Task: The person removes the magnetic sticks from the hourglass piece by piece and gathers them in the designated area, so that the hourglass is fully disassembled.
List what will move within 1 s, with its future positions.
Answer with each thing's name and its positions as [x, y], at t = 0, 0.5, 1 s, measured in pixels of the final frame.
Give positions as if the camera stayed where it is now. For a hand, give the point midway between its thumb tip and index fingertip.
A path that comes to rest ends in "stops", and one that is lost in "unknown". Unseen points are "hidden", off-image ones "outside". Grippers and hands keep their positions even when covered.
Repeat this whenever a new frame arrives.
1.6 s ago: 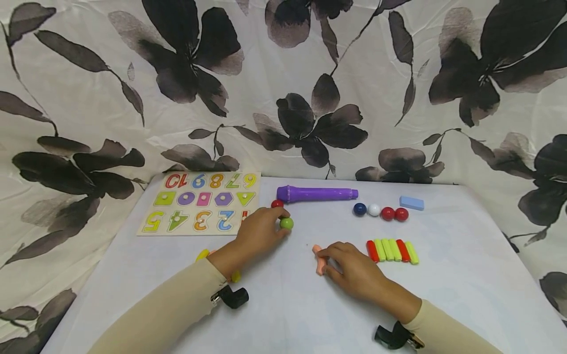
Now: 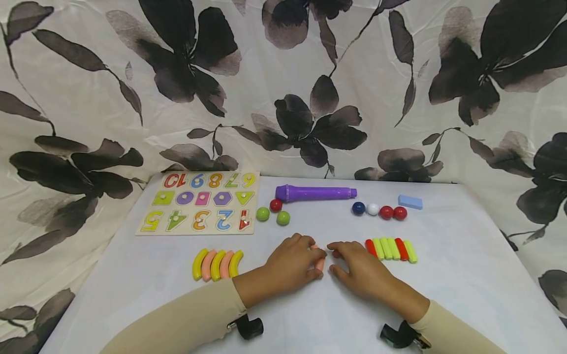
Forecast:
pink curved magnetic stick: [320, 262] [304, 261] [295, 263]
left hand: [314, 263] [302, 259] [294, 262]

